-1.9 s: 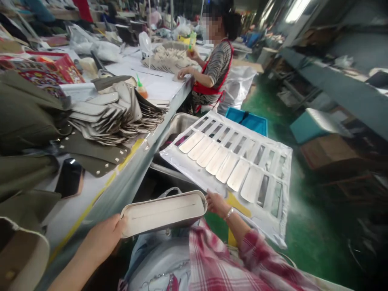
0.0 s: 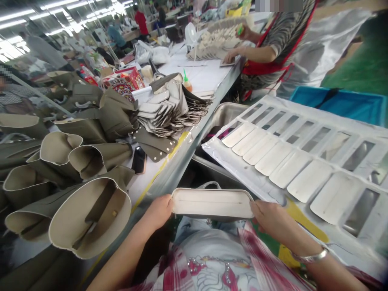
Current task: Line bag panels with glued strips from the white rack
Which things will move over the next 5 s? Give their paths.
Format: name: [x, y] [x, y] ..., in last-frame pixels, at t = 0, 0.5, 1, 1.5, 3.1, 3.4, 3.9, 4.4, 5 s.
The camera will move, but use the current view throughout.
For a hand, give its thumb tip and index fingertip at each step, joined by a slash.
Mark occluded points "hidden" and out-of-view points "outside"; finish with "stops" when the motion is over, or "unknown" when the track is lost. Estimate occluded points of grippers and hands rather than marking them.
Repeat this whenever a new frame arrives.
olive bag with white base panel: [212, 204] [212, 203] [213, 203] [212, 203] [206, 205] [205, 205] [210, 205] [212, 211] [219, 212]
left hand: [173, 199]/[171, 208] [174, 197]/[172, 208] [175, 199]/[170, 208] [178, 197]/[172, 207] [178, 199]/[179, 204] [178, 200]/[179, 205] [180, 198]/[175, 203] [180, 204]/[179, 189] [240, 201]/[247, 199]
right hand: [256, 209]/[256, 215] [259, 212]/[254, 212] [260, 213]/[255, 214] [255, 212]/[255, 216] [252, 199]/[255, 207] [247, 199]/[254, 207] [244, 202]/[256, 213] unknown

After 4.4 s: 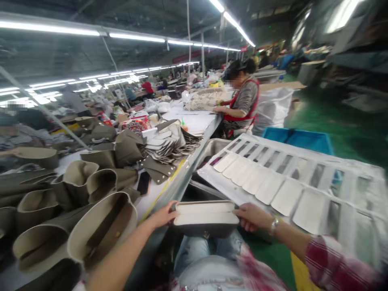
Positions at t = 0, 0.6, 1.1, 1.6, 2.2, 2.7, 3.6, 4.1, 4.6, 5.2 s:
olive bag with white base panel: [206, 218] [210, 217] [210, 218] [210, 218] [205, 217] [201, 215] [208, 212] [200, 215] stops
left hand: [179, 212]/[177, 202] [225, 207]/[231, 206] [220, 208]/[228, 206] [210, 209]/[219, 205] [190, 210]/[201, 204] [172, 211]/[183, 205] [197, 215]/[203, 210] [223, 221]/[225, 223] stops

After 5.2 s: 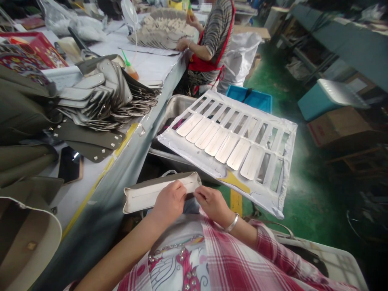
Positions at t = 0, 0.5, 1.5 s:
olive bag with white base panel: [156, 193] [156, 193] [159, 186]
left hand: [183, 193]/[185, 199] [182, 192]/[184, 197] [167, 193]/[167, 197]
right hand: [196, 193]/[198, 198] [193, 193]/[198, 201] [182, 189]/[176, 201]

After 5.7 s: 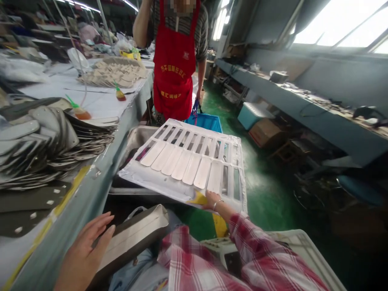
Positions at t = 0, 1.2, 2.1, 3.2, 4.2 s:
olive bag with white base panel: [129, 242] [119, 240] hidden [118, 246] [123, 240]
yellow plastic scraper: [201, 199] [170, 204] [168, 203] [169, 202] [186, 245]
left hand: [111, 228]/[111, 218] [151, 207]/[164, 201] unknown
right hand: [202, 203]/[205, 197] [169, 200]/[171, 202] [151, 196]/[159, 200] [146, 203]/[154, 207] [188, 248]/[186, 251]

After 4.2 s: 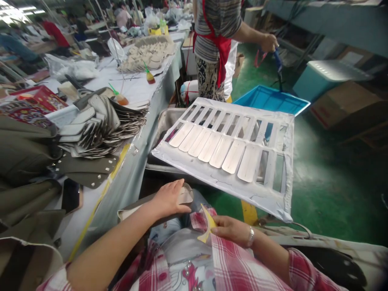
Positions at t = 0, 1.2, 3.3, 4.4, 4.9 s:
olive bag with white base panel: [155, 206] [148, 208] [145, 210] [153, 208] hidden
yellow plastic scraper: [209, 224] hidden [178, 166] [118, 197] [119, 198]
left hand: [189, 209]/[184, 180] [179, 202]/[186, 181] [180, 212]/[174, 188] [97, 227]/[131, 207] unknown

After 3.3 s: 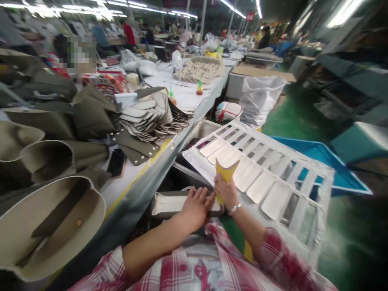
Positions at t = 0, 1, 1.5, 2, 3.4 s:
yellow plastic scraper: [224, 176] [156, 182] [158, 184] [174, 187] [154, 240]
left hand: [211, 218]/[212, 194] [133, 201]/[160, 195] unknown
right hand: [217, 173]/[212, 176] [140, 191]/[150, 188] [142, 197]/[152, 194] [155, 191]/[162, 192] [155, 227]/[155, 234]

